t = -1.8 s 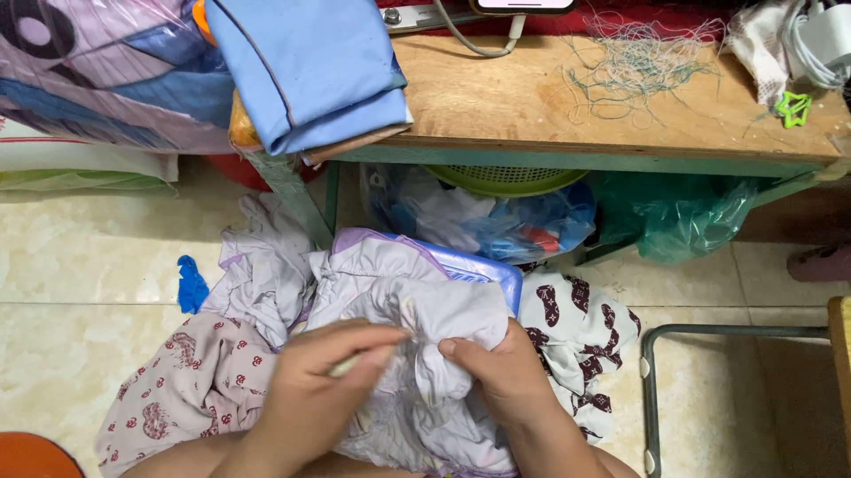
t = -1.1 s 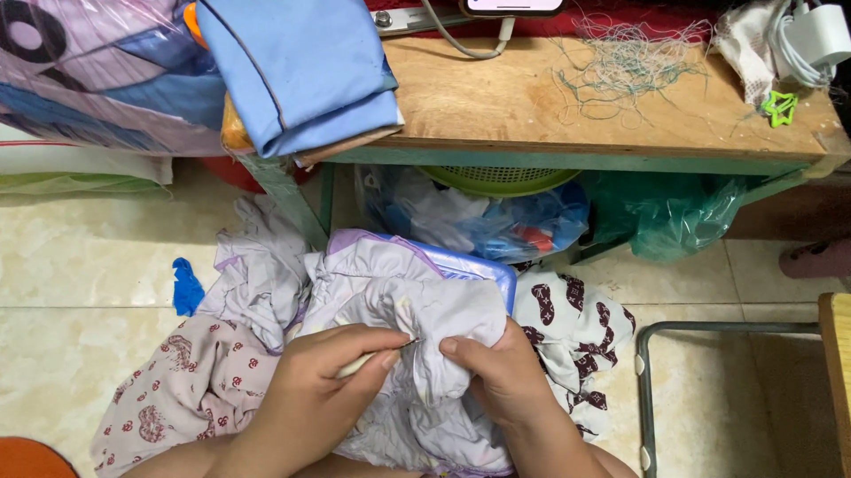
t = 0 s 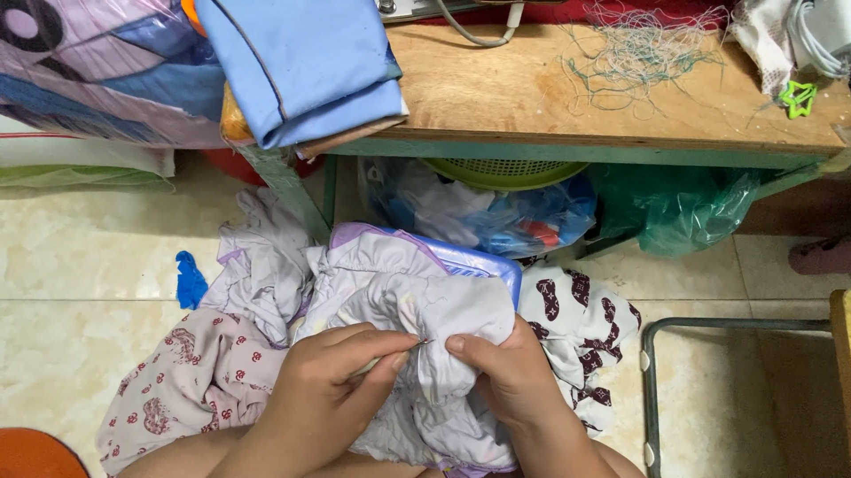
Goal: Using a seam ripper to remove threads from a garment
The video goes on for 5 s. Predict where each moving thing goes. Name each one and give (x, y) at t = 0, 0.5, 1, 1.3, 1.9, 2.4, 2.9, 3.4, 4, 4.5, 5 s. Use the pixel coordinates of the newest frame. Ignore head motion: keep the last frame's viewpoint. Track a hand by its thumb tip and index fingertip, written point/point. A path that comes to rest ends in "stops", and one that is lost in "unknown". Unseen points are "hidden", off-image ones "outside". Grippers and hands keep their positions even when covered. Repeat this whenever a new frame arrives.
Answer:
white-handled seam ripper: (371, 364) (376, 362) (311, 348) (369, 361) (374, 363) (372, 358) (370, 362) (375, 362) (357, 359) (372, 363) (321, 340)
left hand: (401, 357)/(417, 340) (406, 357)/(421, 342) (348, 333)/(359, 309) (401, 357)/(418, 341) (406, 358)/(421, 343) (399, 350)/(418, 333) (398, 356)/(415, 338) (407, 356)/(424, 340) (389, 350)/(407, 330) (404, 355)/(420, 342) (358, 338)/(365, 318)
right hand: (450, 342)/(447, 308) (446, 343)/(443, 307) (450, 338)/(448, 305) (449, 340)/(447, 308) (449, 339)/(444, 308) (438, 351)/(437, 312) (442, 344)/(443, 309) (440, 345)/(440, 314) (442, 344)/(441, 309) (443, 344)/(441, 311) (433, 348)/(430, 326)

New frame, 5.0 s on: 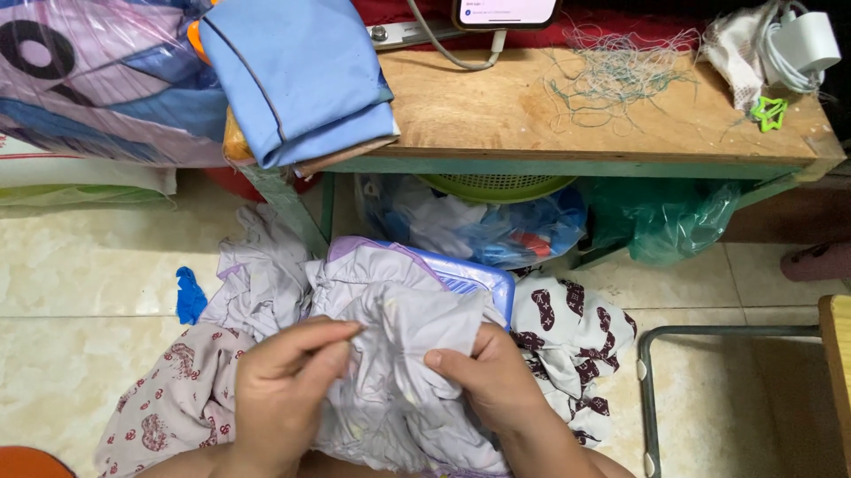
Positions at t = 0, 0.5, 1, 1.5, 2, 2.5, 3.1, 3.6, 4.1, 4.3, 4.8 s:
white-handled seam ripper: (316, 351) (307, 359) (361, 373) (367, 372) (285, 307) (373, 373) (372, 374) (372, 369) (359, 371) (292, 314) (370, 371)
left hand: (352, 348)/(359, 329) (311, 369)/(315, 346) (389, 367)/(407, 349) (394, 366)/(412, 351) (292, 314)/(294, 289) (399, 366)/(415, 349) (400, 362)/(415, 346) (398, 362)/(413, 346) (391, 358)/(403, 341) (302, 324)/(306, 300) (399, 362)/(413, 348)
right hand: (427, 359)/(424, 337) (423, 354)/(421, 327) (437, 353)/(432, 325) (435, 354)/(430, 327) (436, 356)/(437, 323) stops

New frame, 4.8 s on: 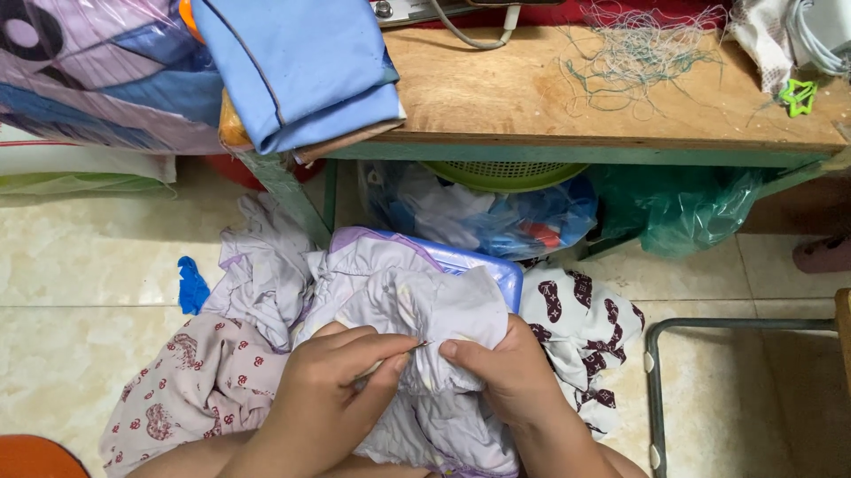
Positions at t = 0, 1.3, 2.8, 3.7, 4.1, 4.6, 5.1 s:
white-handled seam ripper: (374, 366) (371, 376) (339, 377) (372, 362) (377, 356) (186, 263) (368, 371)
left hand: (404, 358)/(419, 343) (399, 367)/(418, 351) (375, 361)/(390, 345) (398, 358)/(405, 345) (401, 352)/(407, 335) (200, 269)/(204, 256) (398, 370)/(408, 353)
right hand: (443, 346)/(444, 320) (444, 352)/(442, 328) (432, 354)/(432, 334) (450, 335)/(447, 329) (447, 340)/(443, 331) (437, 360)/(439, 329) (443, 353)/(448, 322)

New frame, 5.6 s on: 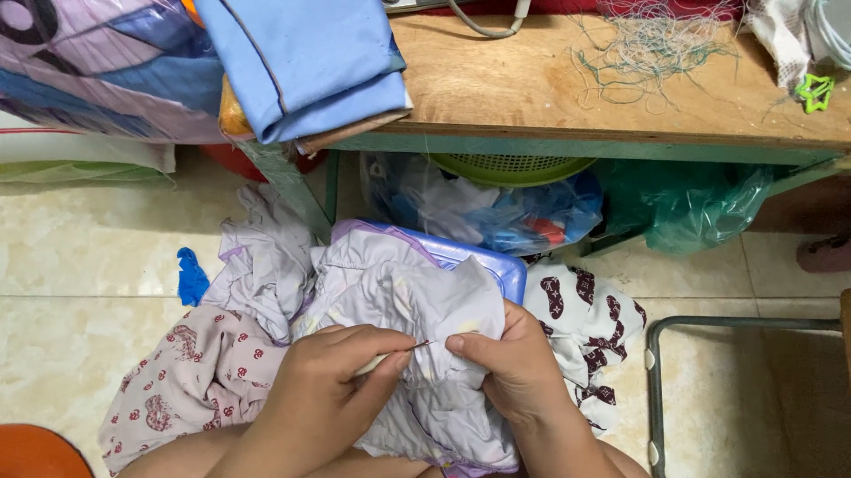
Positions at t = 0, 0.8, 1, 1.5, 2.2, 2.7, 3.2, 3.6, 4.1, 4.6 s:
white-handled seam ripper: (376, 360) (311, 344) (373, 362) (377, 360) (348, 352) (379, 359) (308, 307) (376, 360) (379, 359) (306, 338)
left hand: (406, 359)/(414, 345) (339, 327)/(352, 305) (400, 359)/(412, 347) (407, 357)/(418, 344) (376, 344)/(394, 325) (409, 355)/(420, 343) (322, 310)/(329, 292) (403, 356)/(416, 343) (407, 356)/(421, 341) (340, 323)/(355, 300)

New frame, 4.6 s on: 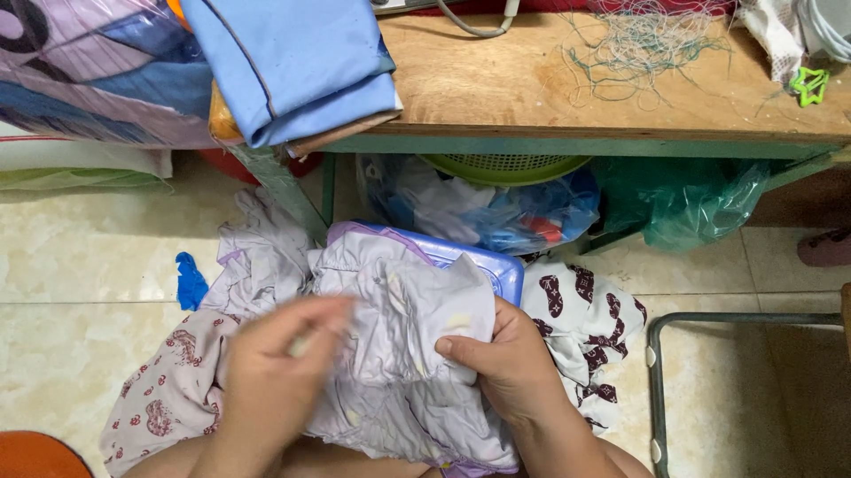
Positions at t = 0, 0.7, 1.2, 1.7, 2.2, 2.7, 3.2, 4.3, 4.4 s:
white-handled seam ripper: (303, 343) (374, 367) (377, 363) (378, 362) (319, 333) (375, 369) (376, 365) (379, 374) (382, 373)
left hand: (337, 327)/(352, 303) (401, 360)/(413, 348) (404, 359)/(415, 347) (405, 358)/(417, 347) (340, 317)/(349, 303) (401, 364)/(412, 355) (402, 361)/(415, 350) (389, 377)/(409, 355) (397, 368)/(413, 361)

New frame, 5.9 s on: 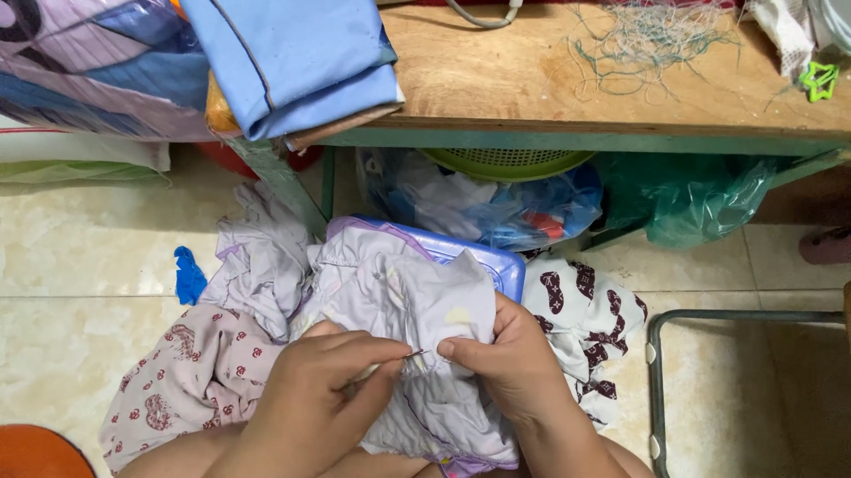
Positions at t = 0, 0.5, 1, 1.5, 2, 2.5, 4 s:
white-handled seam ripper: (371, 369) (379, 367) (275, 306) (388, 370) (382, 368) (324, 319) (392, 371)
left hand: (396, 366)/(412, 353) (401, 362)/(418, 354) (286, 310)/(296, 290) (402, 367)/(419, 360) (405, 365)/(421, 355) (344, 311)/(357, 291) (417, 377)/(427, 330)
right hand: (440, 344)/(446, 305) (440, 345)/(444, 308) (440, 344)/(446, 305) (441, 345)/(444, 303) (441, 344)/(444, 306) (434, 364)/(434, 315) (432, 361)/(432, 323)

